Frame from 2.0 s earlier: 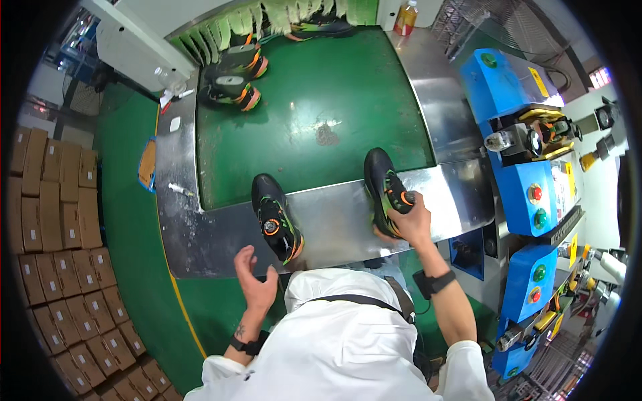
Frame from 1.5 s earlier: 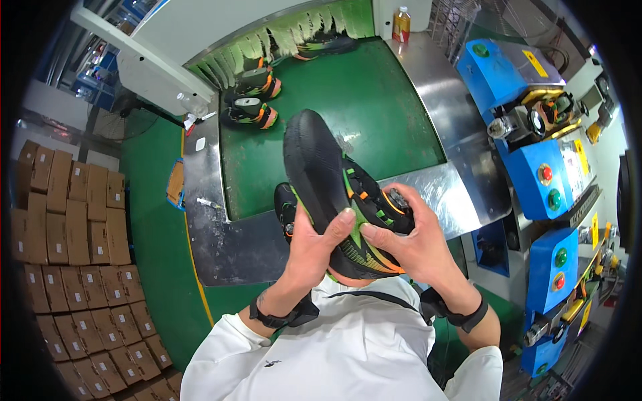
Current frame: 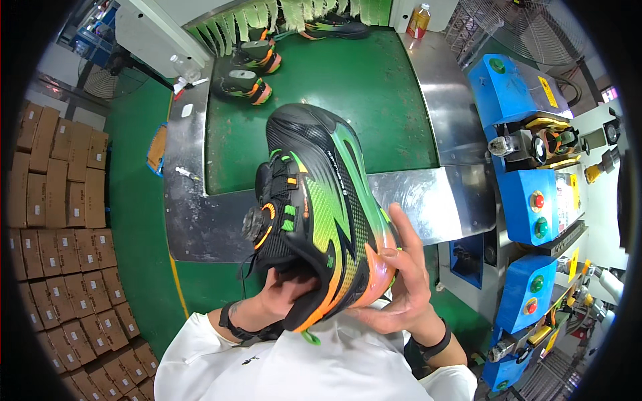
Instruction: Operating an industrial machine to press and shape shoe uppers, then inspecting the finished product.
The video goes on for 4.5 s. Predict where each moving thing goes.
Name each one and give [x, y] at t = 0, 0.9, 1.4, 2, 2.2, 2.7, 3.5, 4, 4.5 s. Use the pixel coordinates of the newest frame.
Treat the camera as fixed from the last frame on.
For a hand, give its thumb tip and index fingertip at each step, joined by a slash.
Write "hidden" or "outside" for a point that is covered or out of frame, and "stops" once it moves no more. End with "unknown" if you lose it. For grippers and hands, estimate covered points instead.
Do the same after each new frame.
black, green and orange sneaker: [321, 213] [339, 210] [346, 226] [335, 208] [346, 207] [338, 198] [352, 186] [343, 186] [359, 205]
left hand: [326, 294]/[331, 275] [301, 290]/[272, 251] [371, 317]/[335, 245] [371, 294]/[355, 231] [370, 305]/[355, 242] [360, 293]/[345, 229] [357, 285]/[347, 226] [358, 284]/[349, 227] [362, 283]/[348, 212]
right hand: [345, 308]/[381, 244] [402, 240]/[389, 203] [409, 263]/[397, 218] [398, 248]/[393, 207] [405, 257]/[397, 206] [394, 241]/[396, 197] [408, 220]/[394, 185] [388, 220]/[391, 191] [400, 236]/[405, 198]

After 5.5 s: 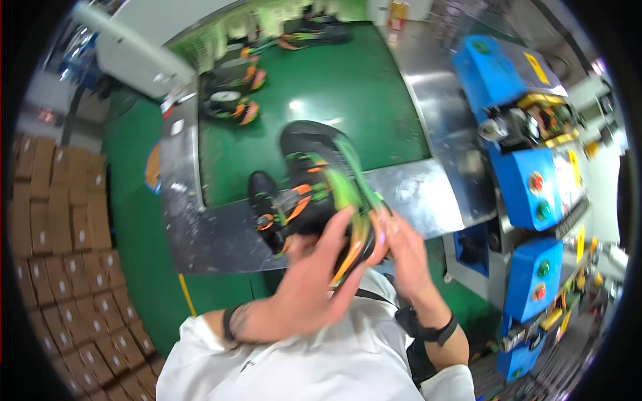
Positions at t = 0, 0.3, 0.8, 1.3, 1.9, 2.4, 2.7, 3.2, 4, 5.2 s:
black, green and orange sneaker: [326, 195] [330, 203] [331, 203] [380, 251] outside outside hidden hidden hidden hidden
black, green and orange sneaker: [265, 211] [265, 211] [264, 211] [292, 188] [390, 391] outside outside hidden hidden hidden
black, green and orange sneaker on a last: [315, 34] [315, 34] [315, 34] [315, 34] [315, 34] [315, 34] [315, 34] [315, 34] [307, 73] [554, 208]
left hand: [350, 274]/[338, 214] [349, 261]/[354, 234] [280, 258]/[274, 242] [259, 246]/[273, 210] [292, 371]/[358, 350] outside [313, 399]/outside [238, 191]/[234, 183] [236, 166]/[226, 158] [526, 116]/[527, 81]
right hand: [384, 235]/[380, 209] [363, 258]/[367, 224] [331, 249]/[341, 233] [374, 290]/[398, 274] outside outside outside [133, 175]/[119, 152] [315, 82]/[328, 69] [524, 267]/[530, 250]

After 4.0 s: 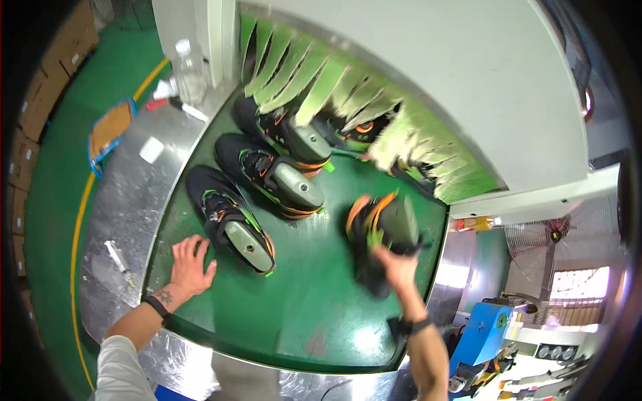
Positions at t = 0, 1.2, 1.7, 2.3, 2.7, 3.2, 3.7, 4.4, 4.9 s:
black, green and orange sneaker on a last: [381, 241] outside outside [500, 364] [498, 366] [511, 365] stops
black, green and orange sneaker on a last: [497, 360] [497, 360] [515, 366] [376, 328] [391, 363] outside outside [188, 370] hidden
black, green and orange sneaker on a last: [231, 221] hidden hidden hidden hidden hidden hidden [219, 220] outside
left hand: [213, 265]/[205, 242] [485, 379]/[506, 360] [517, 358]/[522, 346] [358, 361]/[360, 341] [378, 380]/[375, 370] outside outside outside/[190, 392] outside
right hand: [376, 251]/[395, 238] outside outside [500, 361]/[501, 365] [501, 358]/[499, 364] outside outside [242, 261]/[241, 231] outside

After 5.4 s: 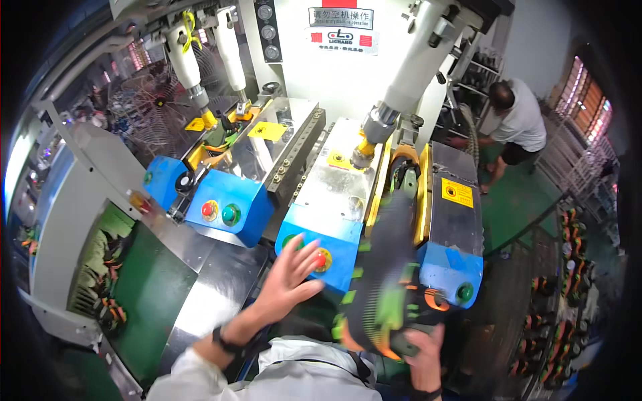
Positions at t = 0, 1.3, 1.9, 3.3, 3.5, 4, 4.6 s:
black, green and orange sneaker on a last: hidden hidden hidden [163, 391] [160, 344] outside hidden
black, green and orange sneaker on a last: [386, 281] [398, 185] [386, 176] hidden hidden hidden hidden
black, green and orange sneaker on a last: [403, 175] [229, 342] [235, 319] [188, 344] [183, 345] hidden hidden
left hand: [317, 279]/[303, 238] [239, 361]/[240, 355] [213, 342]/[212, 332] [168, 400]/[166, 396] [152, 365]/[151, 346] outside outside
right hand: [404, 340]/[411, 311] [408, 180]/[414, 177] [346, 212]/[365, 183] [195, 354]/[194, 339] [186, 375]/[193, 348] unknown

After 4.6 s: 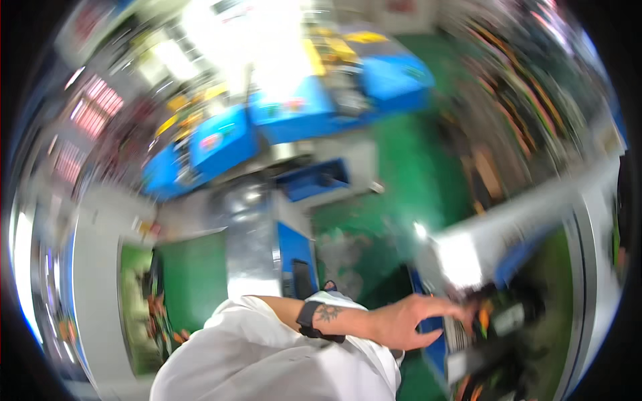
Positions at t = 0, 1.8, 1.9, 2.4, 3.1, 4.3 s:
black, green and orange sneaker on a last: [191, 118] [191, 118] [191, 118] [191, 118] [157, 194] [220, 258]
black, green and orange sneaker on a last: hidden [188, 265] [190, 257] [221, 155] [198, 133] [187, 123]
left hand: [435, 334]/[464, 314] [201, 287]/[194, 272] [205, 277]/[198, 263] [194, 143]/[186, 143] [165, 231]/[163, 226] [220, 283]/[223, 281]
right hand: [514, 371]/[531, 368] [226, 270]/[210, 244] [229, 259]/[213, 235] [251, 165]/[258, 151] [206, 119]/[208, 121] [192, 142]/[198, 125]

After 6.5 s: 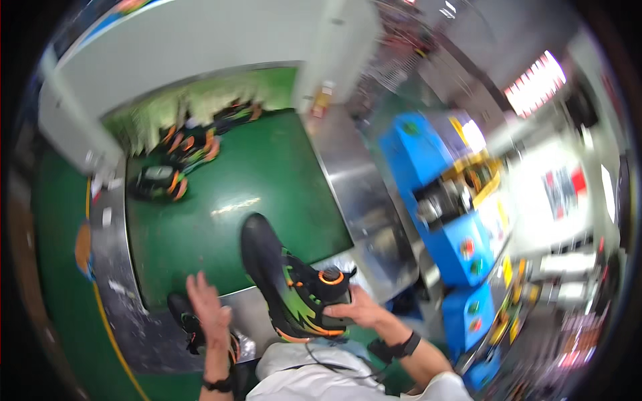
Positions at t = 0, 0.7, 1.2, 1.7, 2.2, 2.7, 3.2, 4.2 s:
black, green and orange sneaker on a last: [196, 323] [196, 323] [196, 323] [196, 323] [196, 323] [196, 323] [196, 323] [226, 314]
black, green and orange sneaker on a last: hidden [529, 318] [509, 311] [499, 344] [384, 357] [427, 317] [398, 321] [359, 318]
black, green and orange sneaker on a last: [296, 283] [492, 360] [491, 381] [512, 326] [502, 306] [515, 306] hidden hidden
left hand: [230, 310]/[198, 276] [497, 340]/[499, 309] [507, 304]/[511, 296] [461, 371]/[457, 339] [348, 385]/[351, 371] [387, 322]/[387, 303] [365, 343]/[353, 325] [230, 332]/[226, 309]
right hand: [321, 314]/[314, 291] [477, 387]/[482, 378] [494, 385]/[497, 379] [518, 330]/[517, 326] [504, 303]/[507, 304] [464, 288]/[481, 276] [390, 337]/[392, 324] [344, 337]/[350, 316]

